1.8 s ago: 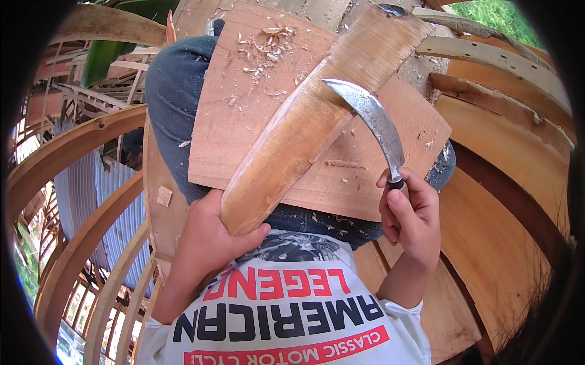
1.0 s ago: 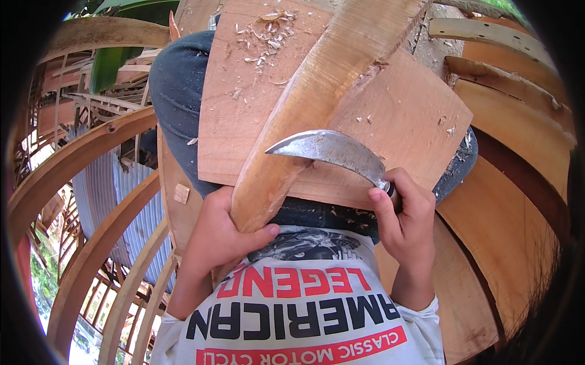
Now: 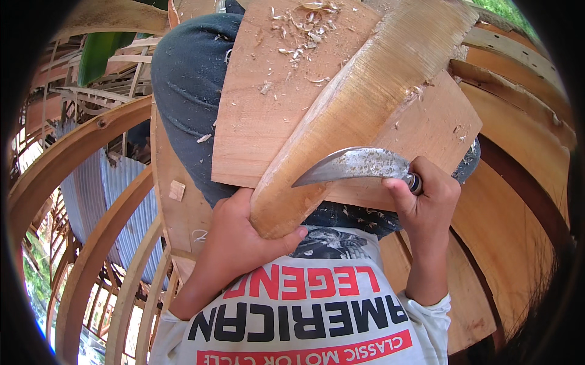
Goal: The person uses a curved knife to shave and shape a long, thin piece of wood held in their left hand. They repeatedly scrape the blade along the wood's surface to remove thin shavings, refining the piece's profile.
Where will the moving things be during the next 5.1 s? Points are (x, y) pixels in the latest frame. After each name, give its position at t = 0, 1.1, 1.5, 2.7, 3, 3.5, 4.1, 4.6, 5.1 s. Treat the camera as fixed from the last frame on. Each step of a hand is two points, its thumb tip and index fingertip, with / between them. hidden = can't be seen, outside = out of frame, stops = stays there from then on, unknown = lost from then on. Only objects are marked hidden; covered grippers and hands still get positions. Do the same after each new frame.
curved knife: (364, 163) (397, 133) (425, 111) (387, 123) (368, 148) (344, 148) (372, 135) (343, 157) (383, 132)
long thin piece of wood: (347, 114) (351, 119) (354, 117) (325, 103) (316, 122) (330, 123) (332, 139) (333, 129) (331, 139)
left hand: (303, 231)/(275, 197) (289, 228)/(261, 193) (292, 231)/(263, 197) (264, 226)/(239, 202) (254, 236)/(244, 209) (270, 233)/(265, 204) (269, 234)/(265, 212) (266, 233)/(262, 211) (272, 234)/(254, 221)
right hand: (373, 179)/(410, 180) (402, 149)/(430, 153) (423, 137)/(449, 152) (399, 153)/(413, 167) (383, 176)/(395, 184) (360, 171)/(385, 175) (387, 163)/(409, 177) (361, 182)/(384, 184) (393, 151)/(423, 163)

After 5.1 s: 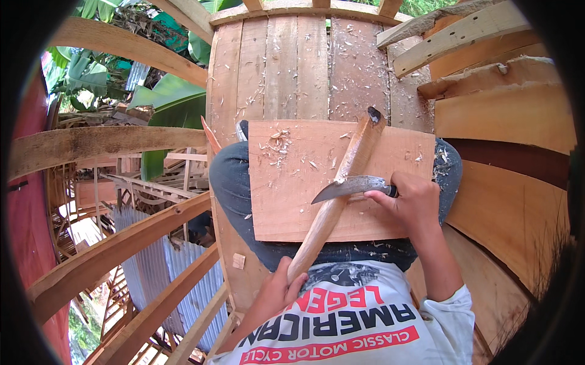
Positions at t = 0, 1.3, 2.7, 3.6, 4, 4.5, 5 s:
curved knife: (356, 184) (344, 217) (374, 185) (383, 190) (385, 183) (355, 222) (399, 166)
long thin piece of wood: (335, 201) (337, 186) (350, 202) (354, 205) (351, 199) (343, 194) (329, 191)
left hand: (305, 275)/(292, 268) (308, 271)/(299, 252) (320, 277)/(317, 263) (321, 279)/(312, 260) (320, 278)/(311, 259) (313, 276)/(304, 257) (306, 273)/(293, 254)
right hand: (366, 194)/(399, 193) (358, 229)/(380, 228) (379, 198)/(408, 201) (390, 199)/(418, 205) (394, 196)/(418, 205) (379, 225)/(399, 228) (404, 214)/(408, 206)

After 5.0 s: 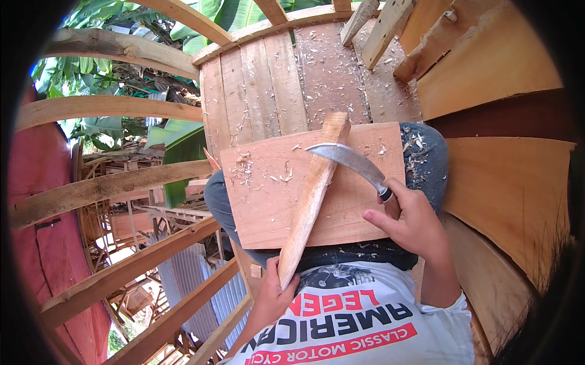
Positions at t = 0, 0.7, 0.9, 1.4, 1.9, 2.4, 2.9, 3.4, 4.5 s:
curved knife: (358, 163) (323, 203) (321, 219) (317, 199) (320, 220) (322, 206) (369, 149) (403, 155) (349, 209)
long thin piece of wood: (312, 198) (297, 191) (300, 196) (301, 188) (306, 195) (311, 191) (321, 189) (370, 180) (316, 224)
left hand: (296, 276)/(284, 259) (287, 277)/(280, 261) (287, 277)/(281, 262) (289, 275)/(281, 258) (291, 274)/(283, 259) (294, 270)/(284, 252) (312, 271)/(286, 253) (345, 261)/(307, 238) (301, 299)/(294, 278)
right hand: (367, 212)/(380, 202) (352, 224)/(348, 220) (356, 232)/(352, 227) (350, 223)/(343, 223) (353, 235)/(348, 227) (356, 222)/(350, 213) (371, 198)/(371, 187) (367, 213)/(368, 200) (359, 234)/(374, 232)

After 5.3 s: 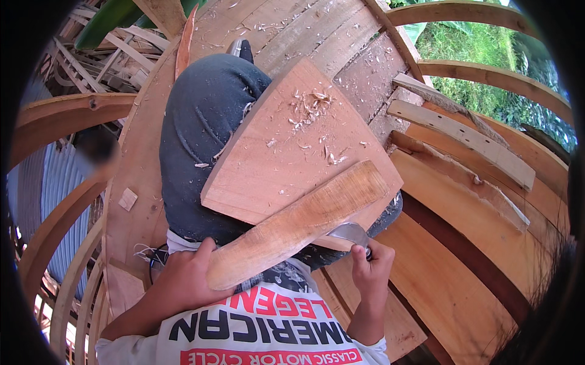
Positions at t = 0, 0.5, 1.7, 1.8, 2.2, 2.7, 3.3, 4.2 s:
curved knife: (352, 233) (399, 196) (381, 212) (380, 213) (372, 222) (378, 217) (416, 197) (358, 217)
left hand: (232, 291)/(212, 255) (231, 288)/(206, 255) (231, 294)/(209, 256) (232, 295)/(210, 257) (230, 296)/(209, 256) (228, 293)/(207, 256) (232, 294)/(211, 259) (225, 291)/(199, 259)
right hand: (352, 240)/(364, 253) (388, 215)/(392, 235) (373, 220)/(381, 235) (372, 222)/(381, 236) (364, 228)/(376, 242) (370, 224)/(380, 240) (411, 206)/(404, 231) (358, 224)/(375, 238)

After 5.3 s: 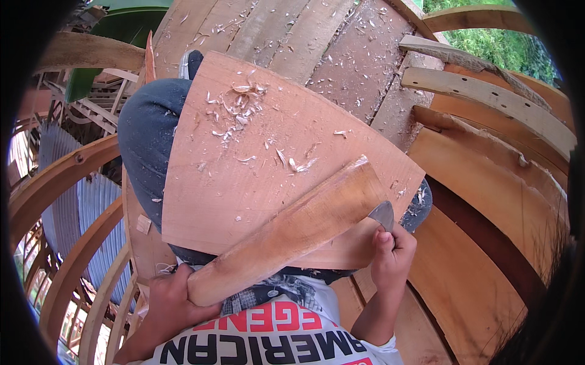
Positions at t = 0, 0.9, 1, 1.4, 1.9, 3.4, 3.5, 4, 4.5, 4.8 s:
curved knife: (384, 215) (335, 229) (330, 230) (315, 237) (361, 225) (378, 191) (303, 234) (402, 213) (331, 236) (334, 242)
long thin piece of wood: (291, 234) (286, 232) (285, 227) (288, 237) (290, 230) (279, 240) (281, 242) (294, 248) (298, 244) (287, 245)
left hand: (221, 303)/(191, 284) (224, 293)/(210, 278) (223, 288)/(212, 271) (228, 291)/(233, 273) (227, 291)/(230, 272) (222, 312)/(226, 289) (224, 312)/(226, 292) (227, 313)/(226, 298) stops
right hand: (373, 228)/(372, 235) (339, 251)/(351, 255) (336, 250)/(349, 256) (321, 253)/(344, 258) (358, 243)/(373, 253) (369, 212)/(381, 230) (322, 246)/(349, 252) (399, 229)/(400, 251) (349, 234)/(369, 242) (336, 255)/(361, 263)

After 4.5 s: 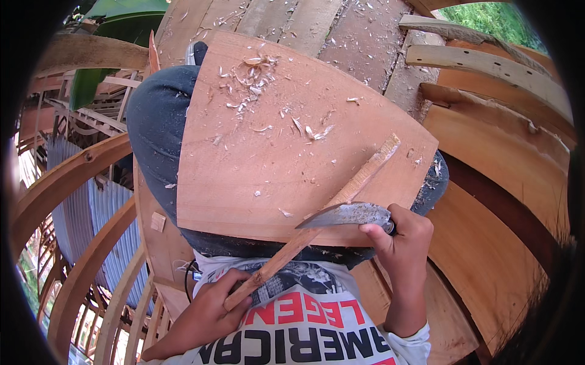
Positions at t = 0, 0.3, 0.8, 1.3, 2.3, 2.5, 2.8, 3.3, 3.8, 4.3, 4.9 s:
curved knife: (352, 214) (356, 219) (426, 182) (447, 169) (410, 201) (376, 211) (354, 188) (387, 161) (386, 156) (386, 148) (409, 133)
long thin piece of wood: (318, 225) (307, 228) (312, 231) (304, 219) (290, 204) (301, 199) (295, 191) (296, 197) (299, 192) (293, 184) (293, 179)
left hand: (251, 303)/(249, 285) (250, 303)/(245, 286) (250, 309)/(246, 293) (246, 304)/(245, 288) (252, 294)/(223, 274) (250, 291)/(231, 268) (251, 285)/(232, 258) (252, 286)/(227, 259) (254, 284)/(229, 255) (249, 278)/(225, 250) (248, 272)/(227, 243)
right hand: (370, 209)/(391, 218) (359, 232)/(385, 240) (416, 205)/(418, 224) (434, 193)/(428, 220) (406, 230)/(394, 226) (383, 236)/(381, 229) (368, 204)/(386, 211) (390, 181)/(408, 197) (389, 172)/(405, 188) (394, 167)/(405, 180) (421, 156)/(419, 168)

